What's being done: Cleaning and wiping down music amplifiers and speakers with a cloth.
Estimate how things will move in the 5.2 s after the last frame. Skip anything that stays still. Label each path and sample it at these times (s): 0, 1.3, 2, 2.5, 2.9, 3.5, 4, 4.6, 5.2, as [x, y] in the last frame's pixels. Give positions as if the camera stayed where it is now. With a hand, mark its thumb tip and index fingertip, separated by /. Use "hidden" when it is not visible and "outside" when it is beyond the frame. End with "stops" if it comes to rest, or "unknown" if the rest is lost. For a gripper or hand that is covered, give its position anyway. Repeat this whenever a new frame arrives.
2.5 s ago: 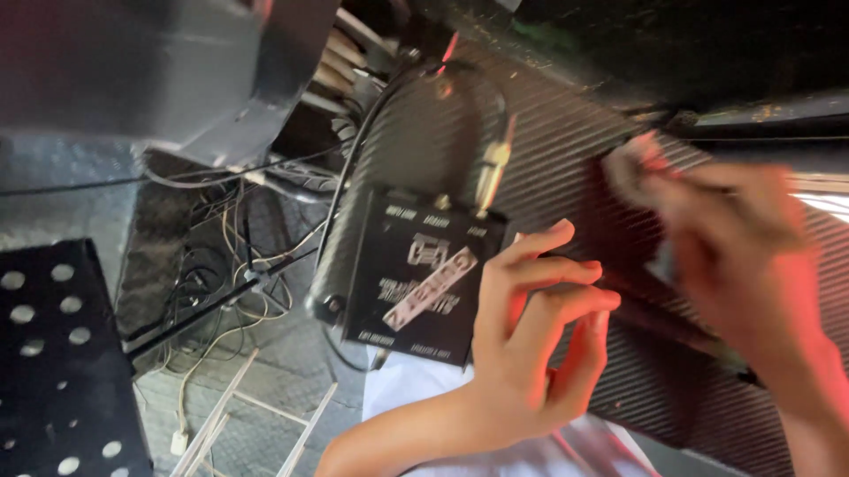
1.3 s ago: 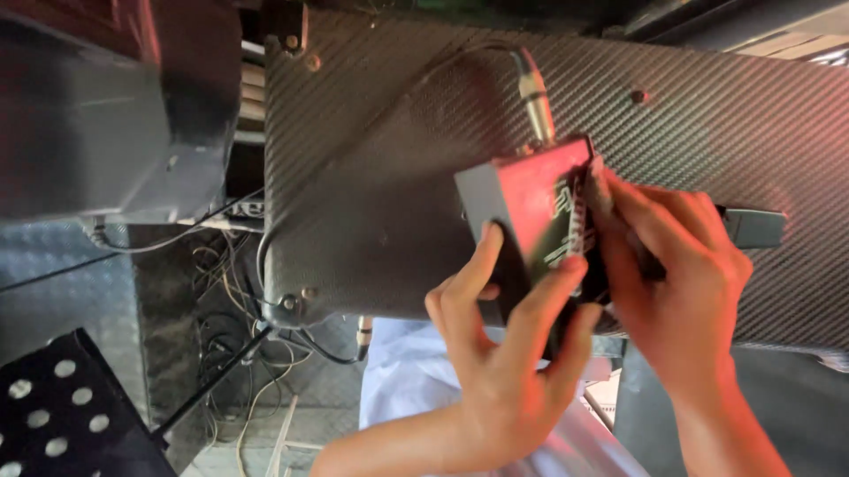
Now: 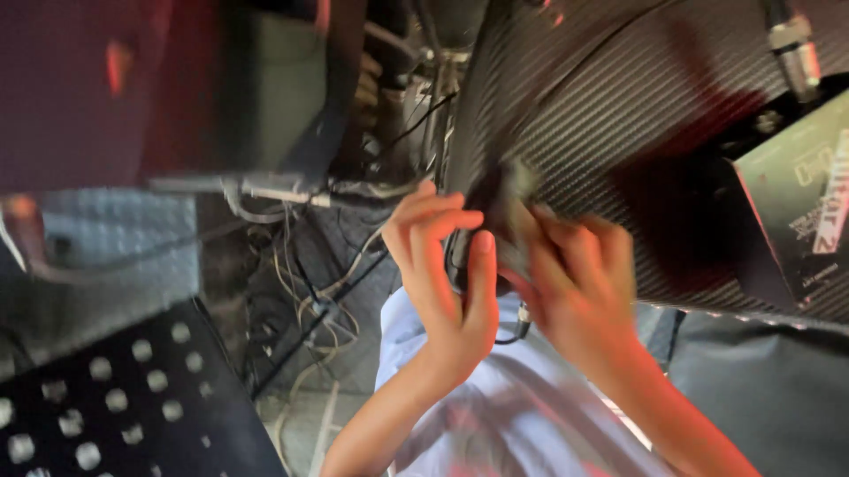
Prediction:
grey and blue striped cloth: [515, 212] outside [615, 1] [527, 57] [631, 56] [654, 158] [775, 210] outside outside
left hand: [484, 236]/[475, 217] [584, 170]/[600, 131] outside outside [627, 39]/[632, 8] [647, 88]/[655, 58] [698, 250]/[735, 203] outside/[657, 463] outside
right hand: [508, 259]/[528, 206] [550, 2]/outside [574, 88]/[587, 23] [526, 138]/[515, 86] [565, 120]/[569, 98] [618, 218]/[614, 182] [742, 273]/[830, 215] outside/[745, 450] outside

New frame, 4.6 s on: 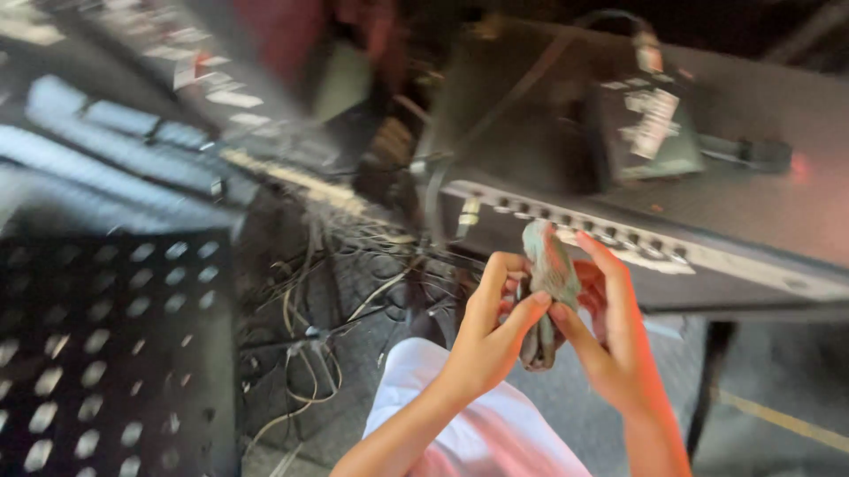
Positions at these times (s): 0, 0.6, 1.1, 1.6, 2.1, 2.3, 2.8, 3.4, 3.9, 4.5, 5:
grey and blue striped cloth: [547, 285] [242, 435] outside outside outside outside outside outside outside outside outside
left hand: [541, 295]/[535, 274] [248, 459]/[242, 440] outside outside outside outside outside outside outside outside outside
right hand: [562, 303]/[586, 241] outside/[255, 419] outside outside/[152, 476] outside outside outside outside outside outside outside

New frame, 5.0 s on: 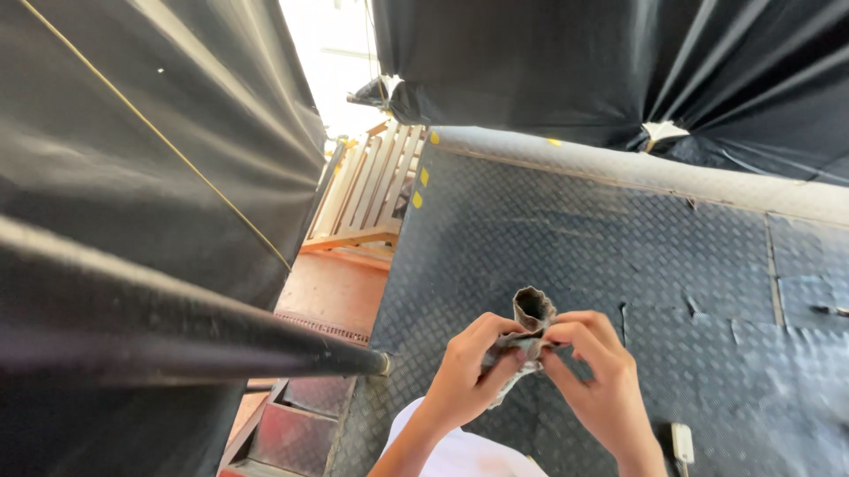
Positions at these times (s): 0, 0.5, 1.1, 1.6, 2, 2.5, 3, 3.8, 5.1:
grey and blue striped cloth: [523, 342] [520, 200] [583, 80] [574, 45] [554, 62] [488, 175] outside outside hidden
left hand: [517, 355]/[522, 333] [499, 184]/[503, 191] [577, 74]/[570, 79] [554, 60]/[552, 58] [524, 76]/[522, 76] [486, 197]/[432, 216] outside outside unknown
right hand: [546, 355]/[546, 340] [533, 195]/[547, 197] [581, 78]/[589, 69] [596, 44]/[600, 17] [569, 51]/[574, 1] [513, 149]/[471, 111] [444, 433]/[410, 463] outside unknown

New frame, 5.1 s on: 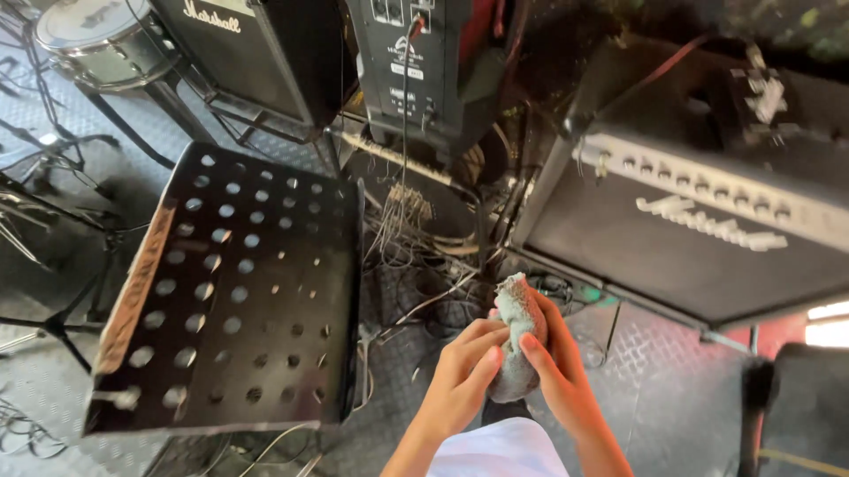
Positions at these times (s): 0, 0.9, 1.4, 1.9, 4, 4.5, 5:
grey and blue striped cloth: [516, 334] [496, 72] [501, 0] outside hidden outside outside
left hand: [497, 350]/[516, 337] [475, 71]/[479, 62] outside outside outside unknown
right hand: [520, 338]/[518, 289] [491, 86]/[501, 63] [497, 15]/outside outside unknown

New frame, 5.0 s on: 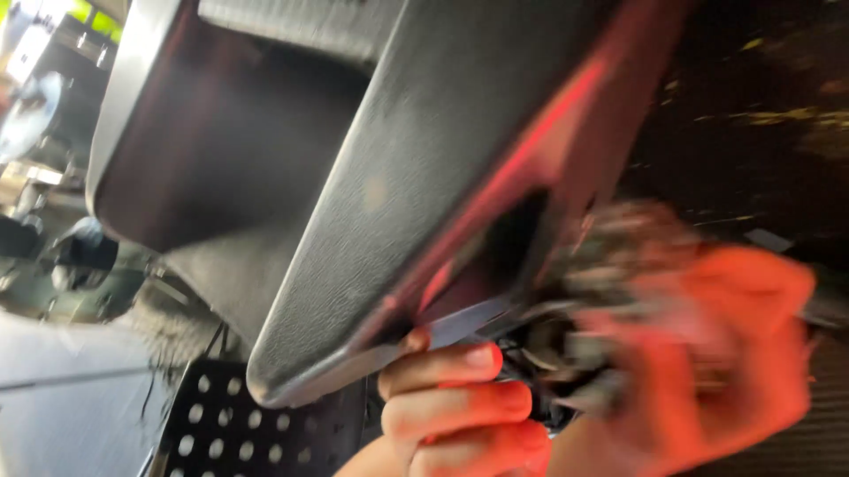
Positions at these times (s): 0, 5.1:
grey and blue striped cloth: [617, 291] [484, 282]
left hand: [524, 424]/[518, 445] [420, 450]/[409, 458]
right hand: [540, 401]/[567, 369] [610, 212]/[641, 227]

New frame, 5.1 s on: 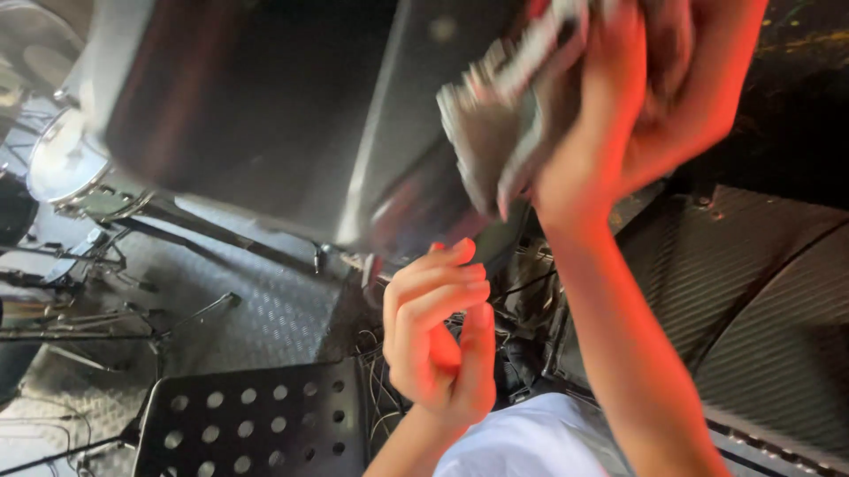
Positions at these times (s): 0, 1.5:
grey and blue striped cloth: [517, 113] [350, 259]
left hand: [478, 295]/[478, 285] [333, 470]/[357, 468]
right hand: [613, 2]/[630, 19] [347, 264]/[362, 240]

